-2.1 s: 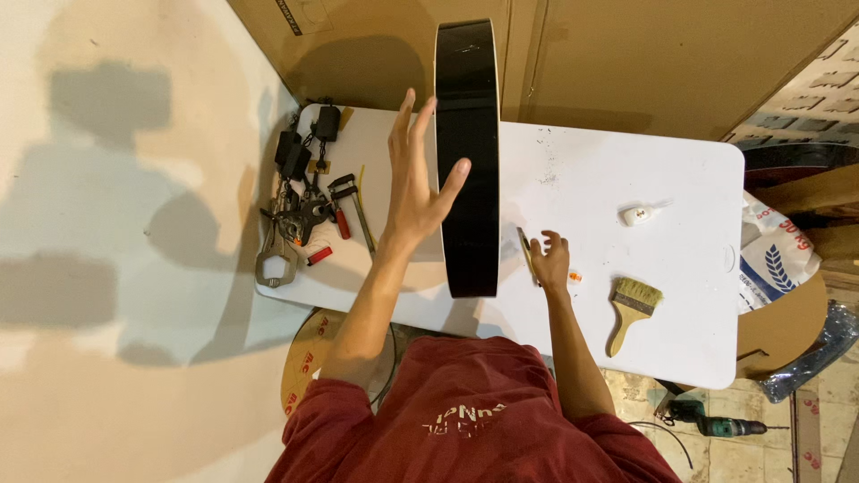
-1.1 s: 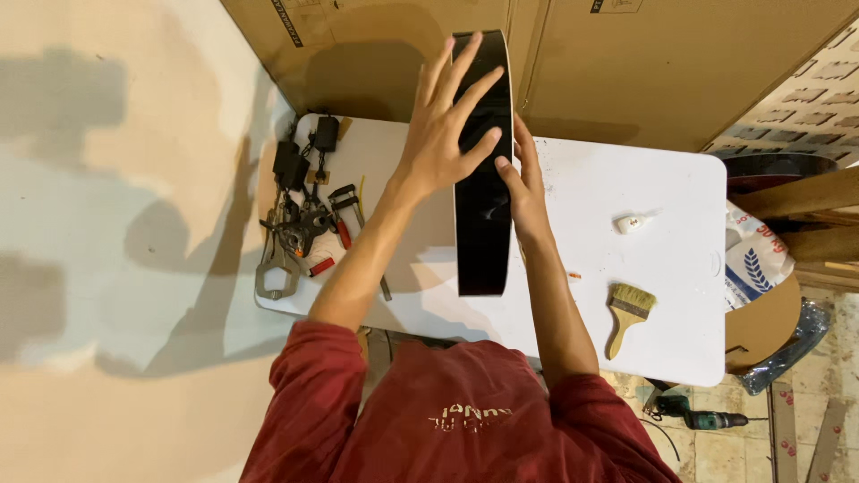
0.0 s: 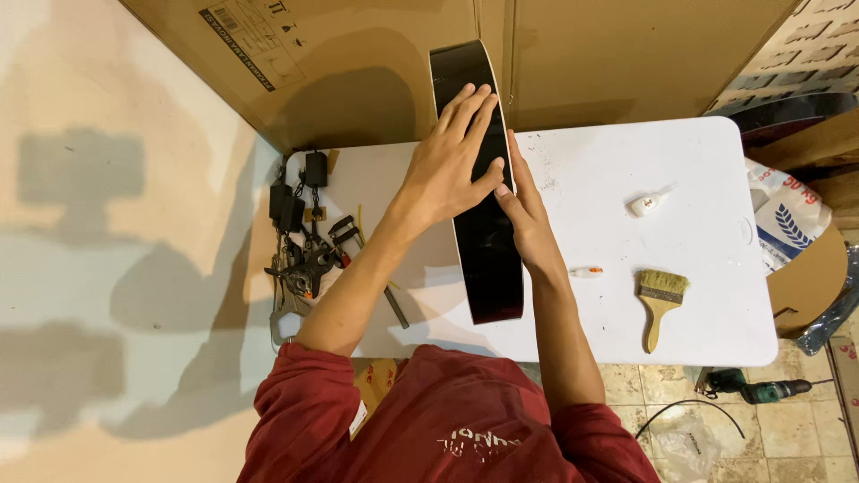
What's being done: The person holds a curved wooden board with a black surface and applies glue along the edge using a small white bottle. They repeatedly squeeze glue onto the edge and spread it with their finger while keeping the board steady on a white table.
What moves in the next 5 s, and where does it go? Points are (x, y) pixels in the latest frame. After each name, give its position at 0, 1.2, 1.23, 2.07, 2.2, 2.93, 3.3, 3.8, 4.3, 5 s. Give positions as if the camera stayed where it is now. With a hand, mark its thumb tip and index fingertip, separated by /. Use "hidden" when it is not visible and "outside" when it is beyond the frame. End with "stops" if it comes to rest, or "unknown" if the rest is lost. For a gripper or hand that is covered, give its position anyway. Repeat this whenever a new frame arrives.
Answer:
round board with glossy black rim: (479, 184) (468, 179) (468, 180) (466, 184) (464, 182) (463, 172) (464, 172) stops
left hand: (498, 159)/(493, 95) (492, 181)/(482, 91) (493, 180)/(482, 90) (503, 189)/(497, 143) (501, 190)/(498, 142) (506, 183)/(495, 87) (505, 183)/(486, 87) (505, 179)/(488, 86) (490, 159)/(493, 89) (503, 190)/(494, 135)
right hand: (499, 184)/(508, 134) (494, 230)/(496, 170) (494, 229)/(496, 169) (504, 249)/(505, 187) (490, 255)/(503, 197) (477, 243)/(503, 193) (476, 241)/(501, 191) (517, 200)/(506, 162) (500, 158)/(490, 119) (502, 144)/(489, 103)

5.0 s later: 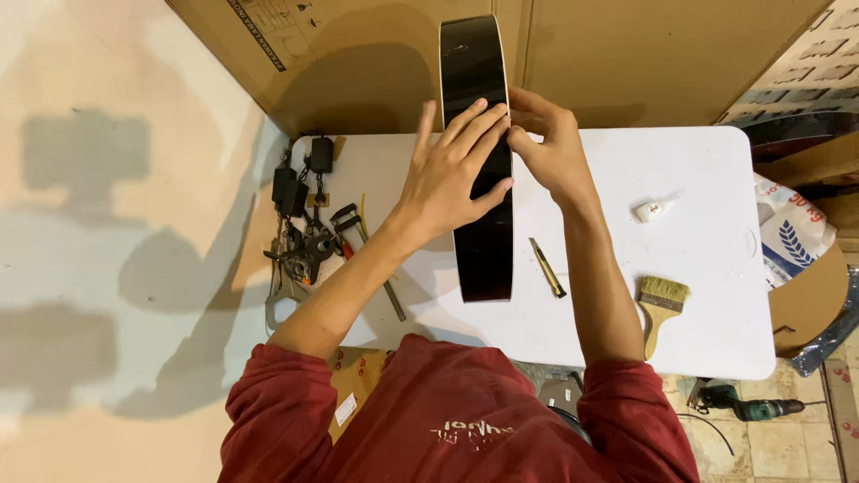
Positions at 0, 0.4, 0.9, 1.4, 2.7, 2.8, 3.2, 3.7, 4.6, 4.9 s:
round board with glossy black rim: (479, 158) (475, 159) (474, 156) (473, 157) (474, 162) (476, 161) (480, 152) (500, 142) (499, 143) (490, 141)
left hand: (512, 179)/(506, 122) (494, 185)/(507, 123) (498, 166)/(500, 108) (497, 163)/(513, 115) (496, 162)/(516, 114) (500, 166)/(516, 113) (515, 195)/(509, 105) (503, 192)/(507, 108) (520, 184)/(514, 113) (489, 183)/(477, 137)
right hand: (513, 133)/(502, 90) (492, 169)/(511, 118) (483, 211)/(512, 159) (483, 209)/(511, 160) (503, 202)/(508, 158) (504, 202)/(509, 157) (505, 205)/(509, 158) (543, 112)/(539, 63) (525, 41)/(492, 42) (528, 50)/(501, 45)

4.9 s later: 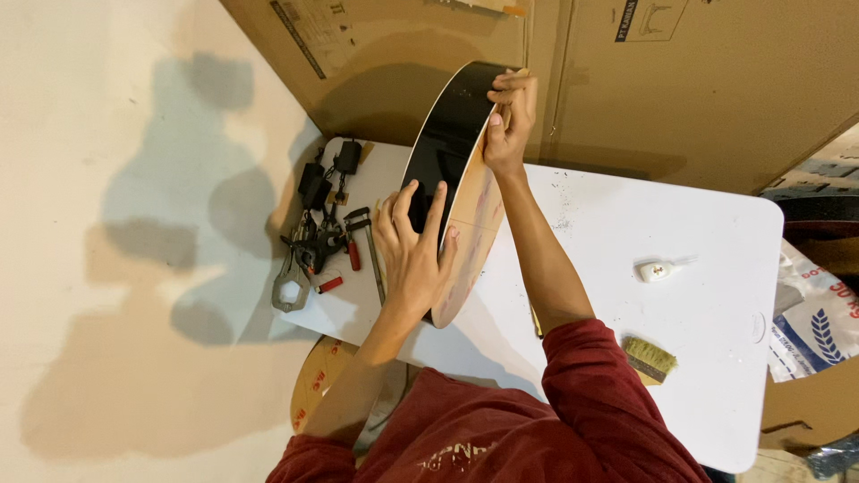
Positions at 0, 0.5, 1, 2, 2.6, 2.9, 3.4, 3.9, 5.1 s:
round board with glossy black rim: (456, 190) (443, 191) (448, 185) (448, 177) (452, 175) (448, 173) (442, 174) (440, 177) (459, 178)
left hand: (450, 228)/(442, 186) (436, 234)/(420, 204) (445, 94)/(437, 73) (473, 114)/(464, 86) (473, 121)/(478, 119) (478, 119)/(478, 122) (471, 120)/(472, 121) (472, 129)/(474, 125) (474, 122)/(478, 117)
right hand: (499, 115)/(486, 102) (499, 122)/(495, 107) (503, 117)/(499, 102) (500, 117)/(496, 102) (507, 115)/(499, 104) (503, 118)/(497, 105) (497, 121)/(492, 103) (499, 134)/(490, 108) (496, 116)/(506, 98)

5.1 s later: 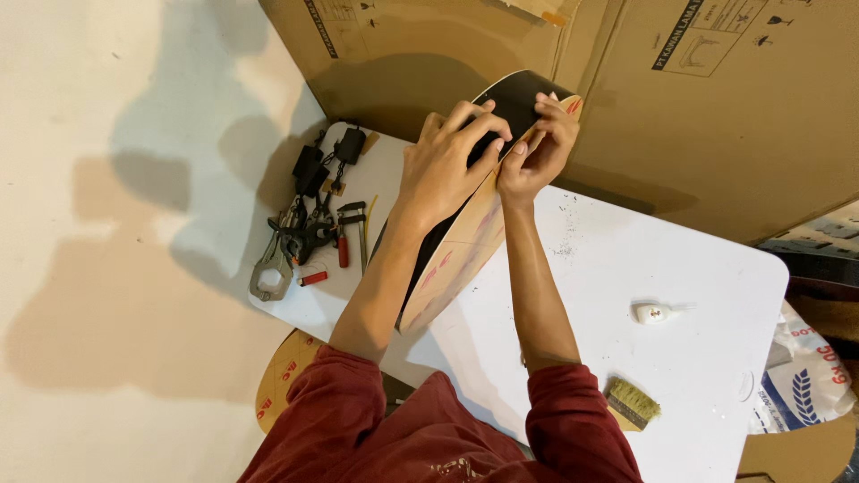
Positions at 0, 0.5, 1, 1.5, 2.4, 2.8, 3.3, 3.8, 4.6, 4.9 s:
round board with glossy black rim: (468, 203) (464, 198) (451, 205) (450, 250) (432, 288) (439, 269) (439, 263) (439, 263) (459, 276) (458, 274)
left hand: (496, 146)/(500, 141) (462, 133)/(481, 129) (468, 191)/(479, 131) (448, 210)/(466, 183) (441, 232)/(457, 200) (447, 226)/(457, 190) (447, 222)/(459, 187) (449, 222)/(460, 186) (455, 312)/(428, 262) (450, 302)/(422, 258)
right hand: (520, 142)/(533, 121) (508, 136)/(512, 122) (508, 139)/(507, 124) (461, 260)/(481, 209) (466, 276)/(471, 225) (465, 261)/(480, 224) (471, 258)/(483, 211) (479, 255)/(480, 216) (491, 309)/(509, 258) (483, 346)/(475, 324)

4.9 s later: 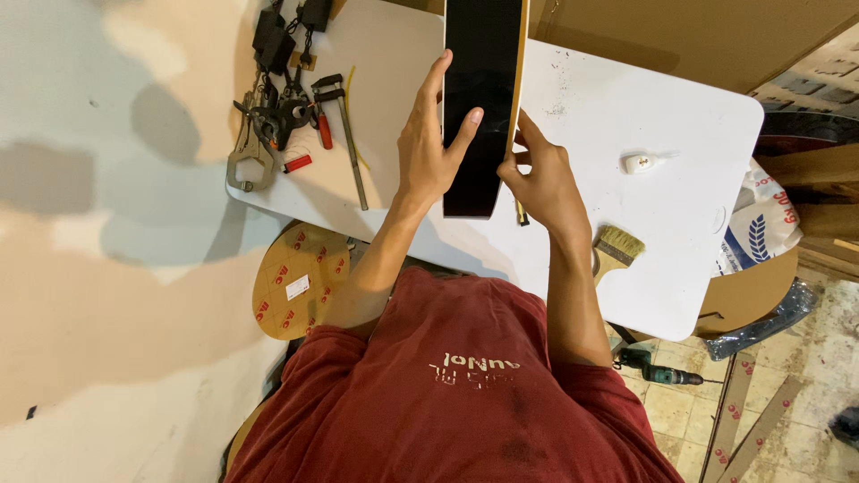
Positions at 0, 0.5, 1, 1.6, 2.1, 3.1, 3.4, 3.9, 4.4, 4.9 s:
round board with glossy black rim: (483, 76) (485, 81) (475, 64) (467, 35) (476, 34) (470, 48) (467, 57) (467, 50) (479, 27) (474, 18)
left hand: (476, 109)/(445, 59) (481, 112)/(452, 55) (444, 195)/(434, 115) (466, 64)/(426, 11) (468, 36)/outside outside outside (503, 134)/(496, 93) (496, 6)/outside (498, 3)/outside
right hand: (508, 159)/(500, 138) (518, 156)/(525, 155) (469, 197)/(498, 131) (490, 89)/(503, 43) (462, 162)/(529, 81) (557, 1)/outside (460, 226)/(496, 153) (464, 199)/(474, 140) (541, 30)/outside (532, 19)/outside

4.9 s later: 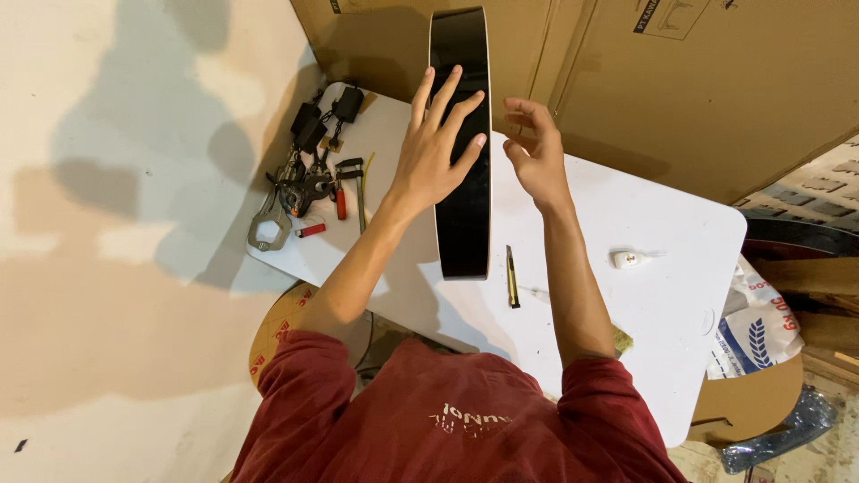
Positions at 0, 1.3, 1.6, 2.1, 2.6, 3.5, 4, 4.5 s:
left hand: (481, 134)/(482, 94) (485, 145)/(491, 105) (481, 141)/(486, 101) (479, 137)/(494, 101) (480, 142)/(490, 110) (475, 149)/(493, 120) (476, 140)/(488, 113) (472, 136)/(491, 112)
right hand: (513, 144)/(506, 105) (488, 155)/(495, 104) (487, 152)/(493, 101) (487, 149)/(492, 102) (486, 154)/(490, 127) (486, 144)/(493, 124) (523, 116)/(496, 103) (540, 293)/(536, 286)

